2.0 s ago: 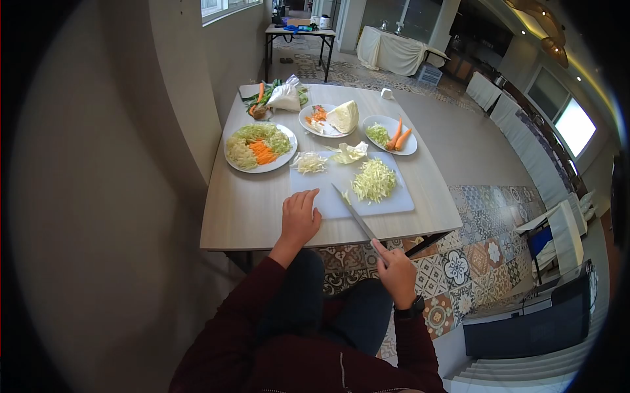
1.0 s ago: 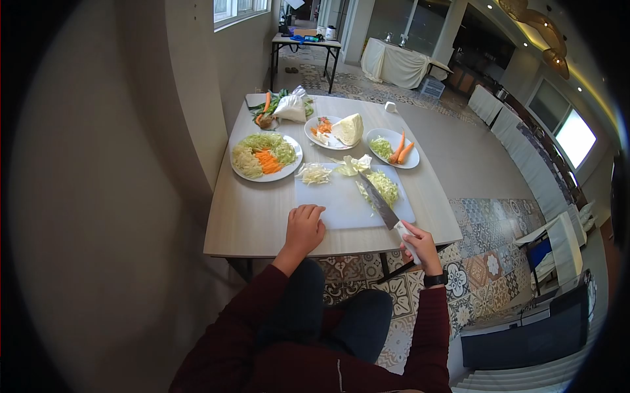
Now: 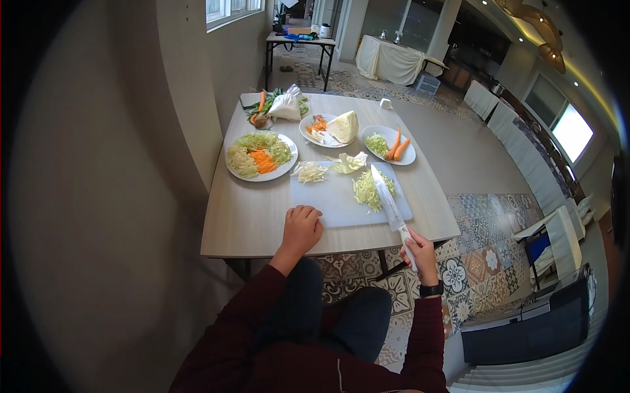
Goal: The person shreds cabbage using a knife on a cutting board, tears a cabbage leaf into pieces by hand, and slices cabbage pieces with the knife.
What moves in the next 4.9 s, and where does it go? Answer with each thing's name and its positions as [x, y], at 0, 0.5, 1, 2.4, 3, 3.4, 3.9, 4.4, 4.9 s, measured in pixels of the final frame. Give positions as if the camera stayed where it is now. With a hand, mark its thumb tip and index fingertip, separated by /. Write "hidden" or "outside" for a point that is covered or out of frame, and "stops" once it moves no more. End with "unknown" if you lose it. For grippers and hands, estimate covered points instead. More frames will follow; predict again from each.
white-handled kitchen knife: [394, 215] [393, 235] [432, 191] [436, 182] [436, 183] [436, 184] [424, 196] [418, 209] [414, 189]
small cabbage leaf piece: [342, 167] [342, 167] [342, 167] [339, 140] [338, 187] [340, 190] [342, 193] [341, 197] [342, 200]
left hand: [316, 222]/[320, 216] [327, 207]/[326, 197] [335, 151]/[332, 146] [338, 149]/[331, 146] [336, 191]/[331, 188] [337, 192]/[332, 189] [340, 198]/[335, 193] [339, 201]/[334, 197] [340, 203]/[335, 198]
right hand: [406, 240]/[405, 227] [400, 266]/[404, 251] [423, 213]/[424, 210] [424, 203]/[427, 200] [424, 204]/[427, 201] [425, 206]/[428, 202] [422, 217]/[426, 215] [418, 229]/[424, 222] [373, 170]/[375, 162]

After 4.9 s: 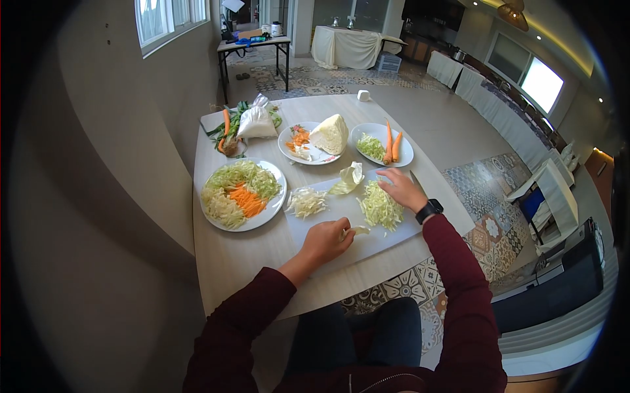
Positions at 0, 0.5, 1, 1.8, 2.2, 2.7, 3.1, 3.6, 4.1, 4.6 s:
left hand: [353, 234]/[346, 230] [353, 234]/[346, 230] [353, 234]/[346, 231] [354, 235]/[346, 232] [357, 234]/[350, 231] [354, 232]/[347, 230] [350, 226]/[345, 224] [347, 229]/[340, 232] [349, 243]/[342, 244] [348, 244]/[341, 245]
right hand: [379, 183]/[378, 172] [373, 191]/[369, 186] [358, 201]/[361, 196] [361, 181]/[354, 169] [359, 185]/[348, 180] [425, 183]/[421, 175] [447, 207]/[444, 204] [445, 208]/[442, 206] stops

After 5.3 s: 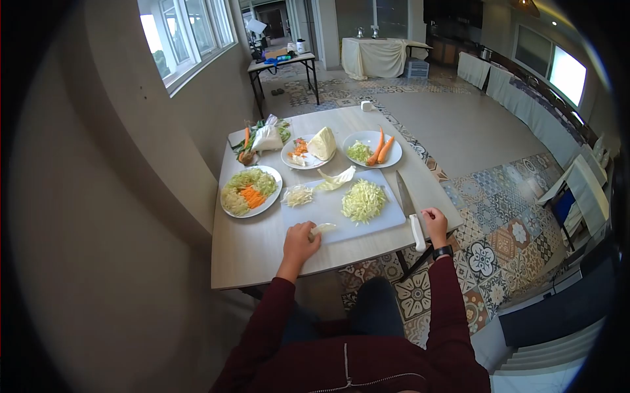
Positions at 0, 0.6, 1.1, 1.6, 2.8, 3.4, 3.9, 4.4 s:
white-handled kitchen knife: [409, 208] [415, 212] [371, 241] [370, 249] [348, 260] [346, 253] [344, 250] [351, 259]
left hand: [319, 234]/[314, 229] [316, 225]/[314, 227] [313, 223]/[305, 214] [322, 231]/[325, 228] stops
right hand: [424, 211]/[423, 211] [414, 231]/[421, 225] [383, 273]/[386, 252] [382, 281]/[383, 256] [367, 296]/[362, 270] [363, 284]/[357, 259] [362, 281]/[355, 257] [369, 287]/[366, 261]

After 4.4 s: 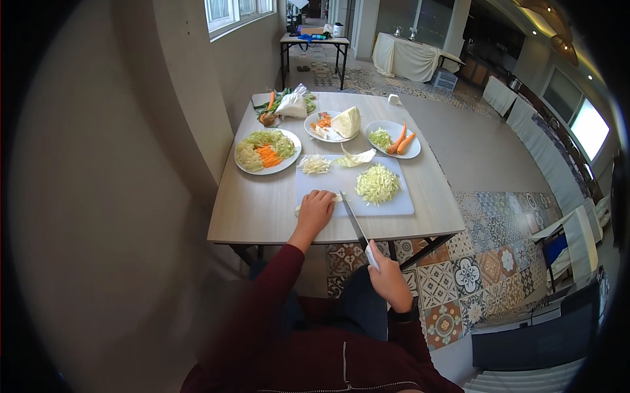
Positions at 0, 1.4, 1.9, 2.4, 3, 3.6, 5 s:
white-handled kitchen knife: [359, 234] [355, 231] [354, 228] [358, 221] [368, 217] [356, 225] [353, 227]
right hand: [372, 266]/[374, 239] [365, 267]/[366, 240] [362, 263]/[362, 237] [376, 257]/[368, 232] [379, 253]/[380, 230] [369, 260]/[369, 237] [364, 263]/[365, 239]

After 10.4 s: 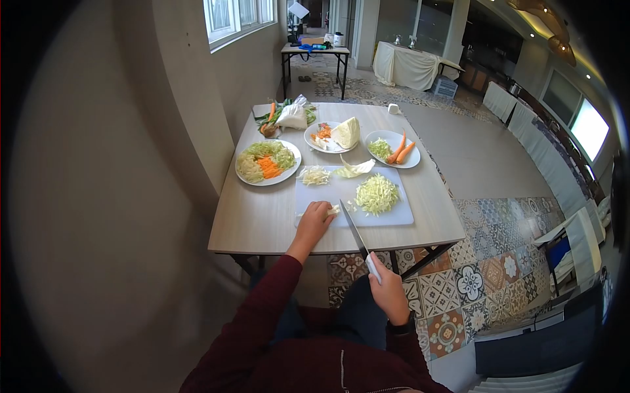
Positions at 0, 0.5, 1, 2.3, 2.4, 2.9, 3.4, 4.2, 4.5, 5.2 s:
white-handled kitchen knife: [358, 240] [360, 239] [357, 240] [349, 233] [351, 239] [354, 238] [373, 227] [375, 233] [363, 236] [353, 246]
right hand: [372, 275]/[374, 252] [373, 274]/[375, 253] [370, 274]/[371, 251] [360, 268]/[360, 246] [362, 275]/[362, 252] [367, 272]/[366, 250] [383, 260]/[385, 241] [384, 263]/[387, 245] [376, 267]/[376, 246] [364, 281]/[362, 257]

